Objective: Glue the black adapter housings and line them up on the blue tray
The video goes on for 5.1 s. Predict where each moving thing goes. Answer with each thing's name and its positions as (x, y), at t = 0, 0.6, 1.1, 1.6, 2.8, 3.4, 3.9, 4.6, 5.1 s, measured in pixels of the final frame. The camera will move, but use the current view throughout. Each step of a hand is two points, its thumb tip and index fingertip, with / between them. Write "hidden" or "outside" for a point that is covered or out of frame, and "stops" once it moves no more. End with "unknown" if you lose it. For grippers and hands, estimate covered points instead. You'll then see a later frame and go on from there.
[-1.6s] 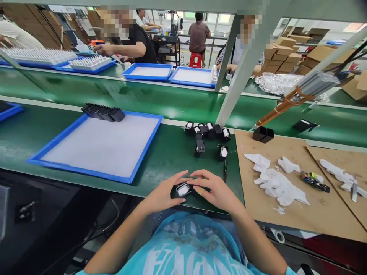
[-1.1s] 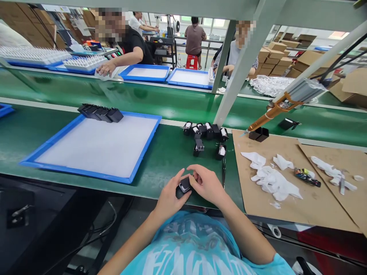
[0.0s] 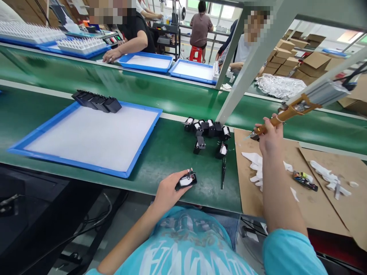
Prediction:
black adapter housing: (187, 180) (191, 183) (192, 186) (194, 186) (189, 178) (189, 181) (191, 177) (172, 163) (126, 137)
gold pneumatic glue dispenser: (295, 108) (289, 156) (291, 160) (282, 157) (295, 153) (293, 155) (293, 156) (294, 153) (293, 149)
left hand: (189, 185)/(189, 171) (193, 187)/(192, 177) (196, 191)/(195, 180) (198, 189)/(195, 180) (189, 177)/(196, 168) (193, 179)/(198, 177) (195, 181)/(196, 177) (168, 158)/(170, 148) (142, 121)/(131, 103)
right hand: (266, 121)/(273, 118) (258, 177)/(235, 154) (261, 179)/(235, 161) (253, 178)/(229, 153) (268, 173)/(247, 158) (270, 173)/(251, 159) (271, 175)/(251, 160) (272, 172)/(257, 157) (268, 171)/(257, 155)

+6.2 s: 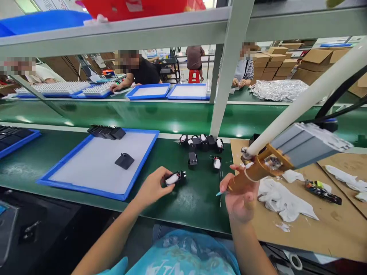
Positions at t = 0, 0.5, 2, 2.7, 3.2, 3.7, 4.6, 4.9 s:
black adapter housing: (174, 179) (177, 193) (176, 203) (183, 202) (181, 192) (191, 180) (193, 182) (193, 183)
gold pneumatic glue dispenser: (264, 164) (261, 163) (236, 165) (230, 167) (259, 157) (257, 119) stops
black tweezers: (221, 186) (221, 186) (221, 186) (221, 186) (221, 186) (221, 186) (209, 204) (209, 204)
left hand: (171, 184)/(171, 179) (183, 201)/(190, 187) (183, 207)/(178, 197) (193, 204)/(186, 192) (188, 195)/(182, 188) (195, 186)/(192, 176) (197, 191)/(194, 178) (196, 191)/(194, 178)
right hand: (248, 192)/(246, 171) (242, 189)/(243, 171) (214, 189)/(206, 166) (209, 191)/(199, 177) (232, 178)/(234, 168) (242, 169)/(254, 157) (203, 203)/(200, 198) (204, 203)/(200, 199)

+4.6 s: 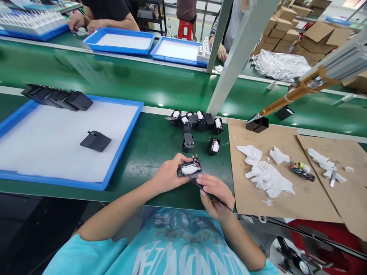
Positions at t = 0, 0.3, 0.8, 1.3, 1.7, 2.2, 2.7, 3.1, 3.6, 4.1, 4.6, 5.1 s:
black adapter housing: (96, 141) (96, 141) (96, 141) (96, 141) (96, 141) (96, 141) (96, 141) (96, 141) (96, 141) (92, 125) (89, 112) (90, 109)
black adapter housing: (189, 168) (189, 169) (190, 170) (190, 170) (189, 170) (176, 171) (178, 169) (175, 174) (179, 173) (114, 141) (104, 114) (98, 100)
black tweezers: (210, 194) (209, 193) (211, 196) (210, 196) (210, 193) (233, 180) (232, 183) (230, 183) (230, 184) (230, 184) (229, 183) (225, 172)
left hand: (193, 176)/(190, 163) (192, 176)/(190, 163) (191, 178)/(191, 164) (192, 177)/(190, 164) (192, 178)/(190, 165) (184, 182)/(183, 164) (179, 177)/(189, 164) (184, 176)/(187, 172) (182, 179)/(184, 173) (117, 144)/(112, 135) (106, 121)/(101, 109) (99, 99)/(89, 86)
right hand: (202, 191)/(201, 190) (202, 191)/(201, 190) (202, 193)/(202, 192) (203, 192)/(203, 192) (203, 191)/(202, 190) (227, 182)/(231, 177) (225, 185)/(229, 181) (224, 185)/(228, 181) (225, 185)/(227, 182) (224, 187)/(226, 181) (222, 185)/(223, 179) (227, 176)/(219, 169)

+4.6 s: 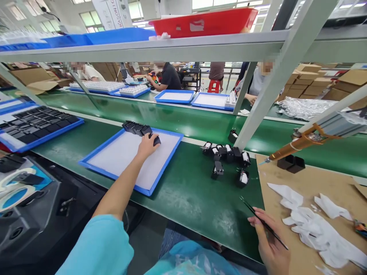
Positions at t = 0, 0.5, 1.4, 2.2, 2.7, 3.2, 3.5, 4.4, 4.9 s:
black adapter housing: (156, 140) (155, 130) (155, 136) stops
black adapter housing: (233, 136) (233, 136) (206, 130) (209, 197) (211, 203) (217, 209) (213, 209) (213, 212) (213, 212)
gold pneumatic glue dispenser: (304, 141) (304, 141) (304, 141) (304, 141) (304, 141) (318, 133) (318, 146) (301, 190) (299, 191)
black tweezers: (263, 222) (257, 210) (248, 200) stops
blue tray with white liner: (135, 155) (135, 155) (119, 153) (125, 159) (128, 158) stops
left hand: (159, 144)/(158, 137) (159, 130)/(156, 123) (185, 143)/(182, 145) (185, 157)/(185, 158) (215, 212)/(209, 186) (214, 222)/(218, 194) (210, 217)/(215, 198) (211, 219)/(208, 206) (212, 219)/(208, 206)
right hand: (255, 223)/(255, 216) (260, 215)/(249, 205) (205, 130)/(207, 127) (208, 205)/(209, 176) (294, 176)/(315, 165) (293, 147)/(316, 130) (290, 156)/(304, 148) (274, 206)/(257, 184) (280, 209)/(261, 180)

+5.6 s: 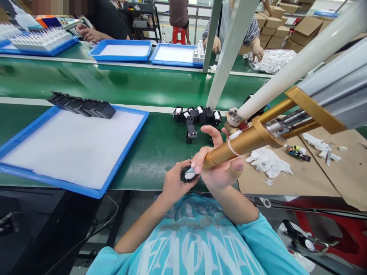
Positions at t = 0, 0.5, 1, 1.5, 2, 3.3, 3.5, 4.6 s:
black adapter housing: (190, 174) (183, 168) (194, 155) (193, 155) (191, 151) (196, 157) (194, 157) hidden
gold pneumatic glue dispenser: (265, 131) (276, 123) (281, 98) (275, 81) stops
black tweezers: (221, 152) (221, 152) (221, 152) (217, 156) (225, 149) (218, 166) (218, 166) (217, 148)
left hand: (197, 174)/(190, 165) (187, 172)/(184, 165) (196, 162)/(196, 153) (197, 162)/(194, 152) (194, 157)/(190, 149) (196, 162)/(195, 154) (196, 162)/(194, 153) (193, 156)/(200, 146)
right hand: (242, 159)/(220, 135) (258, 144)/(242, 130) (240, 129)/(255, 116) (228, 154)/(219, 153) (220, 153)/(220, 151) (210, 165)/(206, 164) (212, 165)/(208, 166) (208, 138)/(207, 135)

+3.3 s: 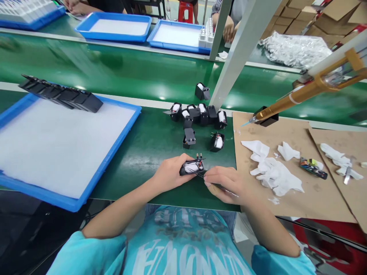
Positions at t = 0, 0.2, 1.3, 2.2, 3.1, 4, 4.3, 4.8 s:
black adapter housing: (192, 167) (190, 167) hidden hidden (160, 157) (138, 153) stops
black adapter housing: (201, 92) (201, 92) (201, 92) (124, 81) (194, 185) (202, 195) (199, 191) (200, 190)
gold pneumatic glue dispenser: (315, 86) (315, 86) (315, 86) (315, 86) (315, 86) (308, 99) (315, 123) (330, 151)
black tweezers: (218, 184) (218, 184) (219, 160) (218, 172) stops
left hand: (192, 173)/(192, 162) (192, 173)/(191, 162) (189, 168)/(198, 155) (197, 175)/(196, 168) (158, 140)/(169, 141) (190, 184)/(204, 165) (195, 188)/(200, 163) (196, 188)/(207, 177)
right hand: (208, 183)/(204, 184) (210, 184)/(206, 186) (209, 148)/(207, 142) (141, 92)/(130, 76) (194, 185)/(187, 164) (270, 119)/(290, 97) (273, 139)/(290, 117) (276, 159)/(266, 133)

